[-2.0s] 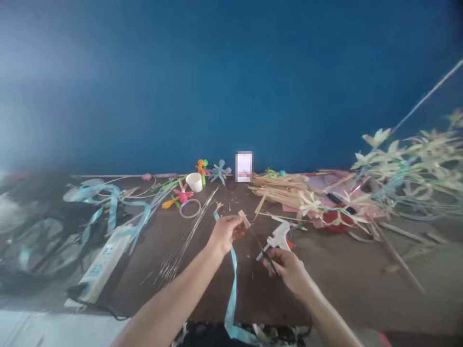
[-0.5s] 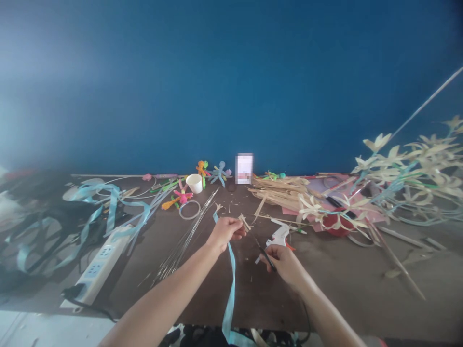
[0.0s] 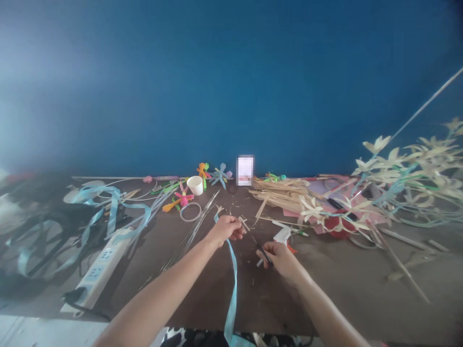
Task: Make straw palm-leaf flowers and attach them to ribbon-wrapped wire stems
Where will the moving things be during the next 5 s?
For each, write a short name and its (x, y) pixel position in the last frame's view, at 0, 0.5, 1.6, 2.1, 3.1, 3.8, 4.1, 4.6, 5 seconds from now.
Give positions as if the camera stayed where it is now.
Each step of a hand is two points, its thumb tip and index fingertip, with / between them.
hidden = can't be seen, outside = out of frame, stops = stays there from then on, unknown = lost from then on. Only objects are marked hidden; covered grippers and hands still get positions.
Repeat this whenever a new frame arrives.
black-handled scissors: (263, 251) hidden (259, 249) (264, 257) (268, 263) (274, 267) stops
short straw palm-leaf piece: (243, 224) (238, 218) (239, 232) (244, 239) (247, 245) (242, 251) (240, 249) (240, 244) (239, 244)
left hand: (242, 224)/(243, 228) (239, 216)/(239, 220) (240, 229)/(238, 230) (244, 229)/(245, 236) (247, 235)/(247, 240) (245, 243)/(243, 247) (245, 240)/(244, 240) stops

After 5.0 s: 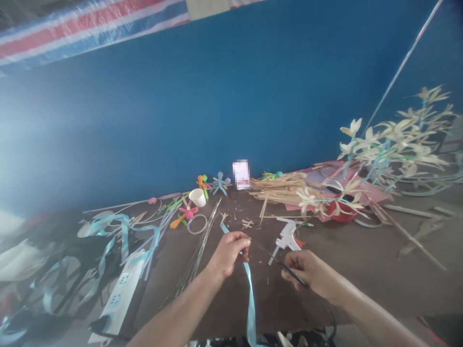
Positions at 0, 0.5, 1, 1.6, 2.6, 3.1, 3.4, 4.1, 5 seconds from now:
short straw palm-leaf piece: (245, 246) (244, 242) (243, 237) (240, 235) (243, 237) (248, 241) (248, 241) (250, 244) (252, 248)
left hand: (250, 241)/(250, 243) (247, 239)/(247, 240) (244, 239)/(245, 237) (241, 237)/(245, 241) (245, 238)/(249, 243) (247, 242)/(253, 248) (248, 242)/(254, 248) (248, 239)/(254, 249) (250, 244)/(256, 255)

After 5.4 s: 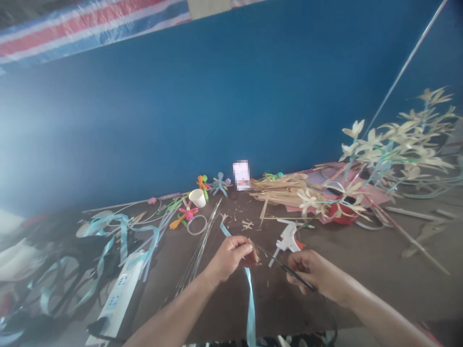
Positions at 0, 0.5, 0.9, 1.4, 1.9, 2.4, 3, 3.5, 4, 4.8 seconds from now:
short straw palm-leaf piece: (254, 251) (254, 248) (255, 248) (255, 247) (253, 246) (254, 249) (254, 246) (253, 243) (248, 237) (252, 238)
left hand: (252, 247)/(259, 258) (253, 242)/(258, 254) (253, 239)/(257, 248) (254, 238)/(257, 248) (254, 239)/(255, 243) (256, 241)/(256, 244) (256, 244)/(256, 247) (255, 244)/(254, 245) (251, 239)/(253, 241) (255, 240)/(255, 240)

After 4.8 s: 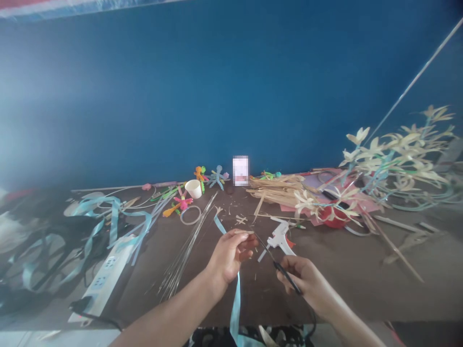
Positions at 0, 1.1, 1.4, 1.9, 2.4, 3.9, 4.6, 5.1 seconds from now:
black-handled scissors: (278, 267) (279, 265) (279, 265) (279, 266) (279, 267) (279, 269) (276, 262) (269, 236)
short straw palm-leaf piece: (245, 232) (242, 229) (243, 229) (243, 231) (244, 232) (235, 211) stops
short straw palm-leaf piece: (241, 220) (241, 220) (241, 220) (241, 220) (241, 220) (241, 220) (246, 223) (250, 226)
left hand: (248, 234)/(248, 234) (245, 232)/(246, 234) (246, 233)/(247, 235) (247, 234)/(248, 237) (247, 236)/(249, 238) (235, 212)/(234, 213) (246, 215)/(247, 217) (247, 219)/(246, 218)
right hand: (275, 272)/(286, 279) (276, 272)/(287, 278) (277, 272)/(289, 278) (277, 274)/(288, 278) (278, 274)/(288, 278) (283, 275)/(282, 283) (281, 267)/(279, 276) (263, 234)/(265, 231)

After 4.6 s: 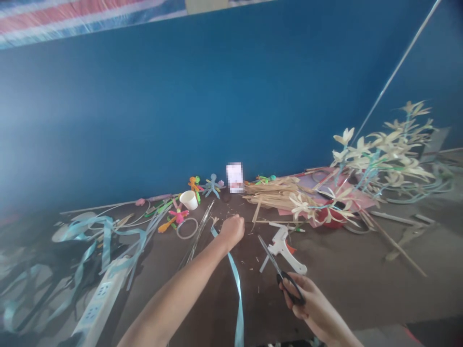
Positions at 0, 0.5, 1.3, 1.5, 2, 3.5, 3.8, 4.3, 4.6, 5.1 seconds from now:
black-handled scissors: (279, 273) (269, 247) (251, 246) (245, 254) (258, 250) (269, 276) (271, 278) (274, 280) (280, 280) (280, 281)
short straw palm-leaf piece: (245, 234) (249, 237) (243, 247) (239, 250) (248, 254) (242, 261) (243, 261) (242, 261) (240, 268) (237, 269)
left hand: (244, 224)/(245, 226) (245, 230)/(244, 229) (244, 243)/(245, 246) (243, 242)/(244, 246) (242, 244)/(244, 251) (241, 252)/(242, 260) (241, 252)/(243, 259) (242, 251)/(244, 257) (242, 259)/(243, 264) (242, 260)/(243, 264)
right hand: (284, 278)/(284, 288) (262, 246)/(264, 241) (256, 255)/(256, 243) (256, 260)/(254, 247) (250, 253)/(257, 248) (268, 291)/(276, 289) (268, 289)/(277, 289) (271, 289)/(279, 290) (280, 292)/(289, 289) (279, 291)/(289, 289)

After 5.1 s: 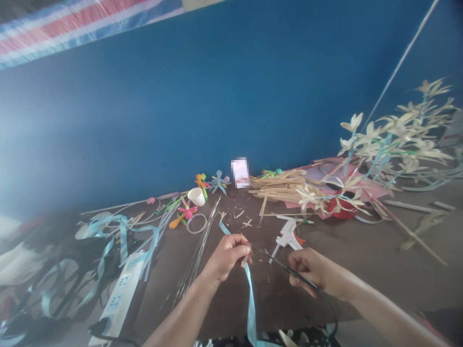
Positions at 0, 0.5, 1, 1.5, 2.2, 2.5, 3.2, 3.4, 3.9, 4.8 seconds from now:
black-handled scissors: (289, 269) (288, 267) (287, 272) (291, 272) (291, 273) (291, 273) (287, 269) (287, 270) (286, 269) (283, 251)
short straw palm-leaf piece: (245, 257) (245, 245) (246, 240) (246, 239) (247, 241) (247, 239) (256, 252) (257, 251) (257, 250) (254, 238)
left hand: (250, 249)/(251, 254) (248, 243)/(248, 245) (248, 240)/(246, 241) (249, 241)/(249, 242) (249, 241)/(250, 244) (247, 240)/(251, 242) (255, 250)/(262, 258) (256, 249)/(261, 259) (256, 247)/(263, 257) (254, 234)/(259, 242)
right hand: (288, 278)/(297, 276) (285, 276)/(296, 277) (285, 283)/(295, 283) (290, 283)/(301, 285) (291, 284)/(301, 286) (290, 285)/(302, 285) (289, 285)/(303, 279) (288, 285)/(304, 280) (288, 285)/(301, 282) (282, 260)/(291, 262)

